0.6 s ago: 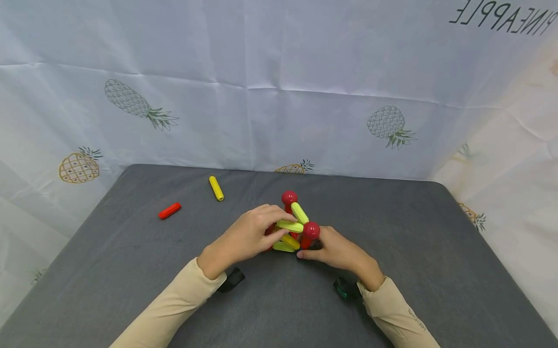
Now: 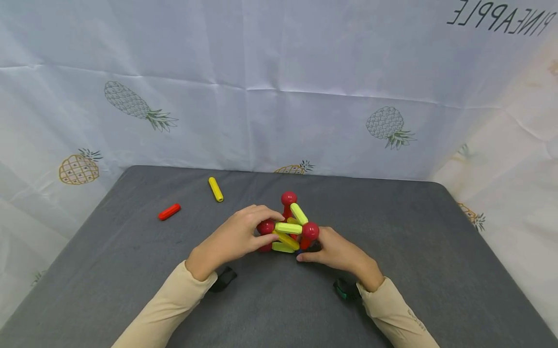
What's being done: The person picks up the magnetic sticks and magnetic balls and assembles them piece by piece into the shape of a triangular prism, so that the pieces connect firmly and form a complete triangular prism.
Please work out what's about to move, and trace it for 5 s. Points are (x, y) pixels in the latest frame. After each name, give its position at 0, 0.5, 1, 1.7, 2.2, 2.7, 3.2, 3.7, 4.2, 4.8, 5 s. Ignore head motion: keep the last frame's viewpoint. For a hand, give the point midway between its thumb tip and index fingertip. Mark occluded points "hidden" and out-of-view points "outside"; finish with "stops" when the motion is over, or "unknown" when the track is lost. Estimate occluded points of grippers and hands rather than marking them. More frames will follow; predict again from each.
light green magnetic stick: (289, 228) (289, 228) (289, 228) (289, 228) (289, 228) (289, 228) (292, 228) (297, 226) (302, 222) stops
left hand: (280, 233) (275, 233) (278, 233) (278, 233) (275, 232) (274, 234) (261, 229) (254, 219) (244, 212) (232, 206) (230, 207)
right hand: (297, 252) (298, 252) (298, 252) (299, 250) (300, 250) (298, 251) (303, 248) (306, 242) (308, 233) (302, 256) (295, 262)

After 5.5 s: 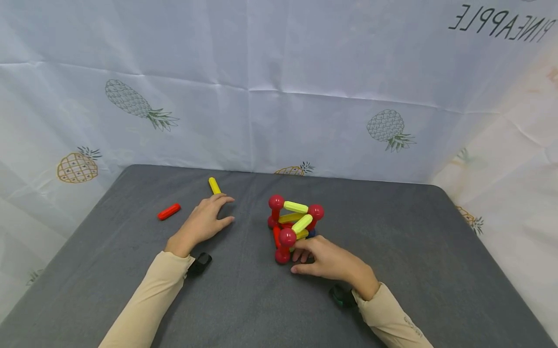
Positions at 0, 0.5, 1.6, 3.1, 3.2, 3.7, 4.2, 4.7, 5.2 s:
long yellow magnetic stick: (214, 187) (215, 188) (218, 202) (217, 226) (218, 227) (234, 227) (251, 233) (262, 237) (274, 237)
left hand: (231, 211) (230, 210) (221, 214) (222, 218) (223, 219) (235, 218) (249, 230) (258, 236) (269, 236)
right hand: (291, 269) (293, 268) (293, 264) (295, 258) stops

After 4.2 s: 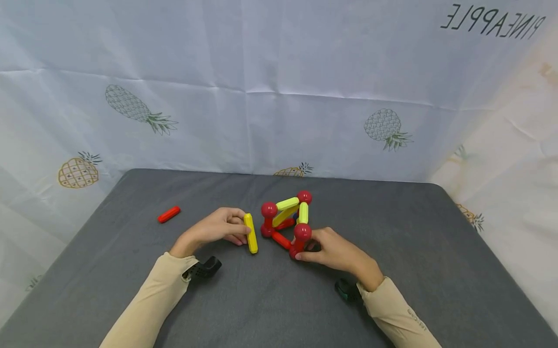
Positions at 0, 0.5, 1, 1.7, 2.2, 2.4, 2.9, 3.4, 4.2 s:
long yellow magnetic stick: (250, 233) (262, 236) (273, 237) (277, 235) (280, 234) (280, 233) (281, 234) (283, 232) (284, 230)
left hand: (249, 231) (257, 236) (269, 236) (271, 236) (265, 224) (268, 217) (269, 223) (269, 226) (258, 221)

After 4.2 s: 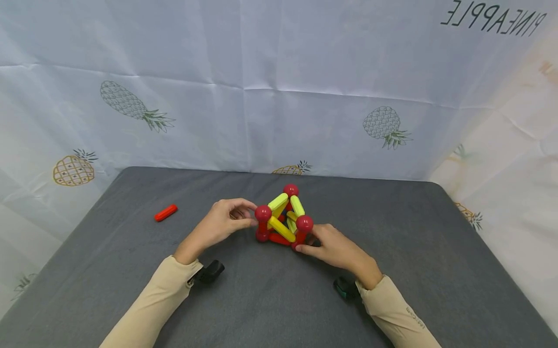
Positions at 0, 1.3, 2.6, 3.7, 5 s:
short red magnetic stick: (166, 213) hidden (169, 209) (181, 210) (213, 200)
left hand: (255, 219) (205, 202) (178, 209) (183, 210) (215, 202)

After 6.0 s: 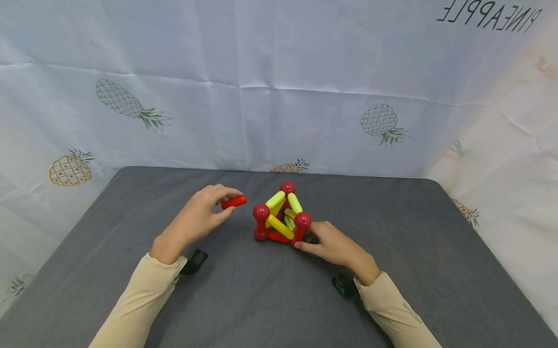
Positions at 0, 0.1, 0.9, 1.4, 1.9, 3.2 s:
short red magnetic stick: (234, 202) (236, 202) (255, 208) (267, 214) (281, 216) (283, 217)
left hand: (234, 205) (236, 205) (256, 212) (267, 219) (281, 222) (279, 220)

